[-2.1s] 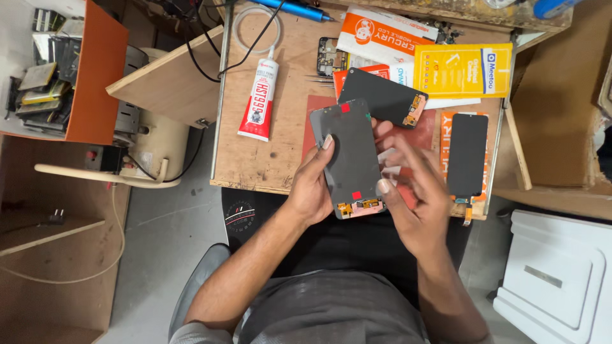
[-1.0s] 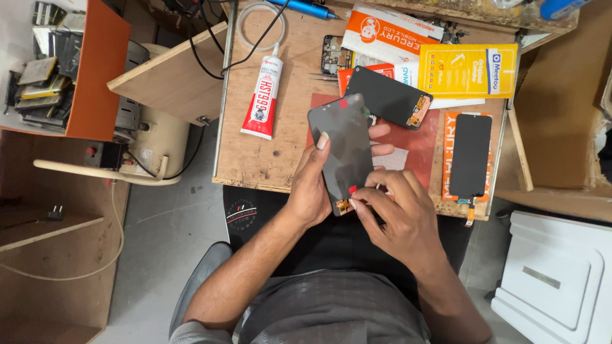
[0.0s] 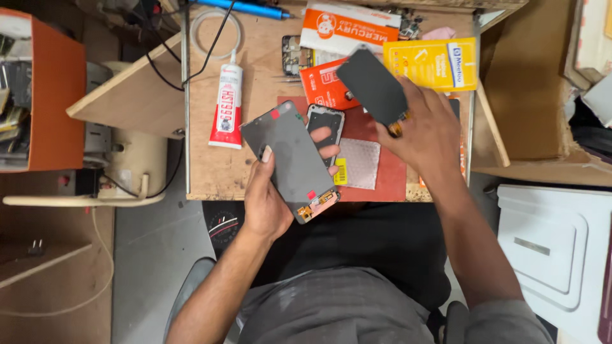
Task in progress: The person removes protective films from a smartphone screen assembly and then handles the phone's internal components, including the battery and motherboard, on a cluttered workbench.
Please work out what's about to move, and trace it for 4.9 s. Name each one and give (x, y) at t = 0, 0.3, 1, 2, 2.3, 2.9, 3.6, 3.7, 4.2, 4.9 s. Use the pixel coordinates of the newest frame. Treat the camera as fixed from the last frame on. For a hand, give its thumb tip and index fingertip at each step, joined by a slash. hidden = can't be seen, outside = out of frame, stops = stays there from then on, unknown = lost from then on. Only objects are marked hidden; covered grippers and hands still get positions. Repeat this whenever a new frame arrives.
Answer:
dark phone screen assembly with orange flex cable: (290, 161) (310, 158) (329, 176) (320, 173) (313, 178) (310, 213) (309, 208) (307, 196) (308, 174) (301, 171)
black phone screen assembly with orange flex cable: (373, 88) (389, 150) stops
small film strip with red pull tab: (311, 195) (326, 195) (337, 220) (337, 213) (337, 209) (341, 212) (344, 214) (344, 214) (352, 218) (360, 232)
small red square pull tab: (275, 114) (296, 109) (324, 124) (314, 128) (301, 149) (306, 209) (295, 199) (291, 176) (285, 135) (269, 123)
clear protective film sheet: (288, 156) (308, 154) (327, 171) (318, 169) (312, 176) (310, 213) (309, 208) (307, 195) (305, 170) (297, 166)
left hand: (267, 147)/(303, 121) (277, 143)/(329, 120) (278, 149)/(356, 141) (283, 171)/(342, 143) (292, 204)/(329, 148) (310, 257)/(325, 165) (307, 236)/(320, 158) (310, 211)/(320, 152) (320, 175)/(318, 126) (305, 166)/(305, 117)
right hand: (379, 124)/(403, 79) (382, 182)/(412, 148) (423, 169)/(426, 156) (346, 220)/(353, 203) (343, 212)/(352, 196) (343, 211)/(351, 194) (348, 210)/(349, 202) (351, 211)/(349, 205) (365, 214)/(357, 214) (363, 234)/(367, 233)

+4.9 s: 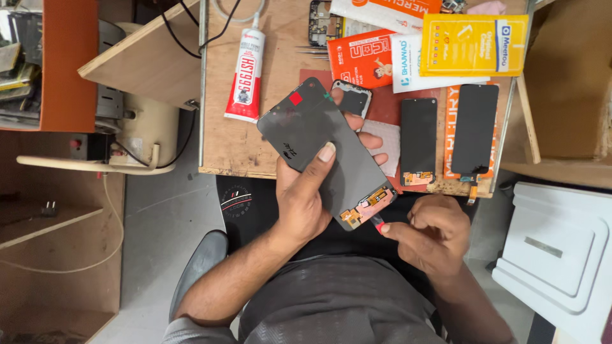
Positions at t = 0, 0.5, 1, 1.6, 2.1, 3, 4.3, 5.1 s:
dark phone screen assembly with orange flex cable: (325, 153) (333, 156) (340, 158) (324, 149) (292, 163) (294, 173) (315, 158) (278, 161)
small film strip with red pull tab: (379, 224) (383, 231) (383, 237) (371, 248) hidden hidden hidden hidden
small red square pull tab: (295, 98) (305, 101) (315, 101) (296, 99) (272, 120) (276, 132) (302, 112) (252, 116)
clear protective film sheet: (321, 147) (329, 150) (336, 152) (320, 143) (290, 159) (292, 169) hidden (275, 156)
left hand: (332, 148)/(334, 94) (337, 150)/(342, 101) (345, 149)/(351, 104) (331, 144)/(332, 96) (299, 157)/(300, 122) (302, 166)/(300, 134) (316, 153)/(323, 131) (274, 155)/(274, 125)
right hand: (381, 225)/(387, 225) (381, 235)/(390, 237) (381, 237)/(391, 242) (384, 248)/(380, 249) (446, 175)/(450, 170) (427, 171)/(428, 167) (411, 162)/(416, 158) unknown

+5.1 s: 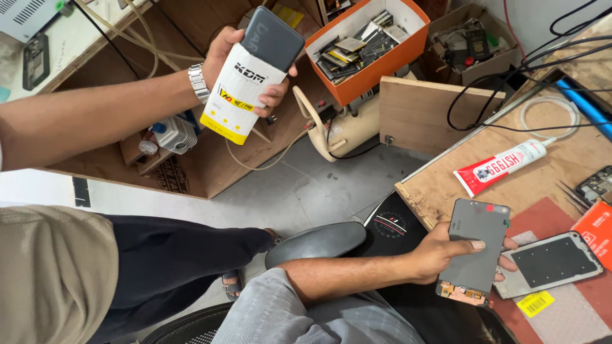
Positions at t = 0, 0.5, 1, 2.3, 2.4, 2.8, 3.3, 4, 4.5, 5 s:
dark phone screen assembly with orange flex cable: (474, 250) (468, 257) (482, 263) (513, 277) (516, 282) (514, 292) (521, 303) (545, 313) (540, 315) (535, 317)
small red square pull tab: (490, 207) (482, 213) (496, 222) (532, 239) (541, 247) (544, 265) (549, 285) (573, 299) hidden hidden
clear protective film sheet: (475, 246) (469, 252) (482, 259) (513, 272) (518, 278) (516, 289) (523, 301) (546, 311) (541, 313) (537, 316)
left hand: (480, 245)/(497, 227) (477, 250)/(497, 231) (496, 264)/(504, 253) (514, 257)/(539, 260) (514, 252)/(551, 264) (502, 256)/(550, 283) (506, 283)/(539, 310) (538, 305)/(568, 319) (538, 309)/(568, 319) (530, 308)/(558, 321)

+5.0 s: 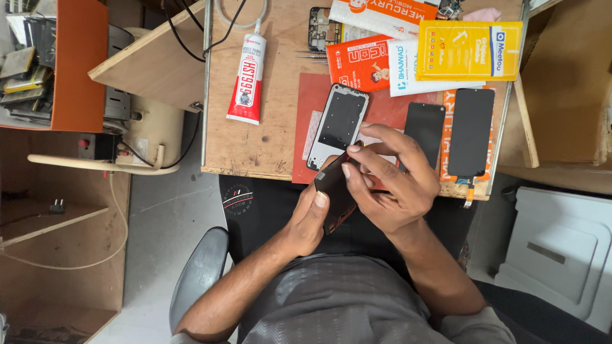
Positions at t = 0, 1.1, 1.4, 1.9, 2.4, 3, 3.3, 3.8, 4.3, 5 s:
dark phone screen assembly with orange flex cable: (338, 189) (337, 186) (277, 170) (244, 171) (254, 173) (310, 187) stops
small red square pull tab: hidden (363, 170) (398, 143) (334, 150) stops
clear protective film sheet: (338, 187) (336, 184) (274, 166) (242, 168) (251, 170) (309, 183) (313, 184) (314, 184) (316, 182) (316, 175)
left hand: (321, 196)/(358, 169) (313, 190)/(360, 173) (238, 170)/(292, 133) (201, 176)/(244, 130) (213, 173)/(257, 131) (275, 184)/(324, 160) (288, 191)/(330, 169) (289, 194)/(327, 170) (295, 192)/(326, 163) (287, 190)/(308, 173)
right hand: (347, 161)/(355, 146) (368, 165)/(372, 164) (398, 146)/(402, 139) (335, 155)/(335, 147) (343, 148)/(344, 139) (333, 160)/(337, 141) (330, 162)/(334, 145) (337, 154)/(338, 153) (335, 154)/(341, 152) (333, 162)/(339, 158)

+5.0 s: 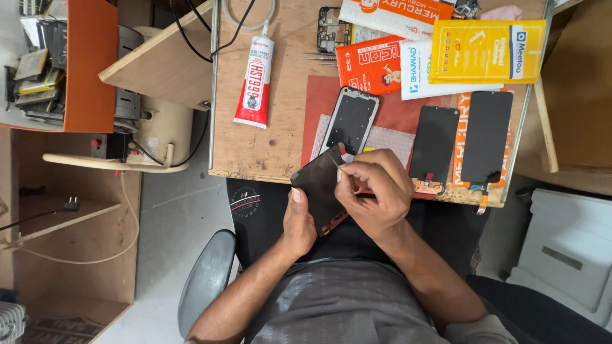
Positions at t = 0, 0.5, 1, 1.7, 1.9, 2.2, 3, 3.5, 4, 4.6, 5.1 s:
dark phone screen assembly with orange flex cable: (321, 189) (318, 190) (324, 193) (331, 206) (329, 203) (323, 200) (309, 187) (302, 186) (291, 178) (328, 152) (460, 59)
clear protective film sheet: (325, 179) (321, 182) (324, 197) (335, 218) (337, 226) (338, 236) (328, 258) (321, 266) (312, 275) (406, 294) (470, 259)
left hand: (296, 193)/(317, 175) (286, 183)/(326, 156) (290, 181)/(339, 155) (291, 177)/(354, 163) (290, 172)/(353, 160) (284, 167)/(345, 152) (261, 169)/(320, 138) (252, 178)/(307, 135) (237, 175)/(293, 127) (319, 118)/(348, 107) (476, 72)/(488, 59)
right hand: (342, 167)/(348, 164) (333, 180)/(338, 180) (340, 199)/(347, 199) (353, 233)/(359, 228) (354, 247)/(359, 242) (356, 264)/(366, 260) (349, 298)/(360, 297) (341, 304)/(347, 311) (333, 307)/(336, 317) (444, 315)/(461, 319) (503, 292)/(519, 293)

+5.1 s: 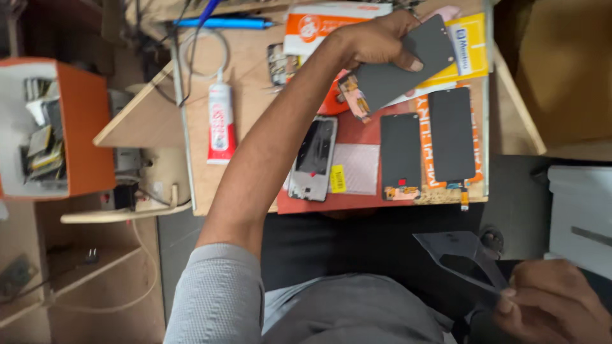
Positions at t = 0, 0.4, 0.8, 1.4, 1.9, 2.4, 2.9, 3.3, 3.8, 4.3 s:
dark phone screen assembly with orange flex cable: (400, 65) (391, 60) (417, 50) (414, 55) stops
black phone screen assembly with orange flex cable: (401, 156) (401, 156) (401, 156) (401, 156) (401, 156) (401, 156) (401, 156) (394, 157) (414, 170) (410, 260)
small film strip with red pull tab: (403, 182) (403, 182) (403, 182) (403, 182) (403, 182) (403, 182) (403, 182) (394, 185) (412, 200) (413, 298)
clear protective film sheet: (459, 260) (451, 249) (446, 227) (446, 210) (471, 209) (471, 207) (470, 207) (476, 206) (491, 219) (530, 302)
left hand: (417, 74)/(427, 57) (400, 65)/(415, 28) (431, 73)/(423, 48) (369, 183)/(373, 164) (387, 172)/(393, 139) (387, 176)/(376, 110) (381, 171)/(371, 117) (382, 165)/(369, 110) (407, 154)/(413, 138) (396, 228)/(431, 213)
right hand: (500, 291)/(514, 291) (483, 274)/(497, 273) (476, 246)/(486, 248) (489, 216)/(498, 219) (508, 214)/(519, 216) (499, 210)/(510, 213) (495, 208)/(505, 208) (501, 208)/(513, 209) (530, 227)/(534, 229) (564, 298)/(555, 295)

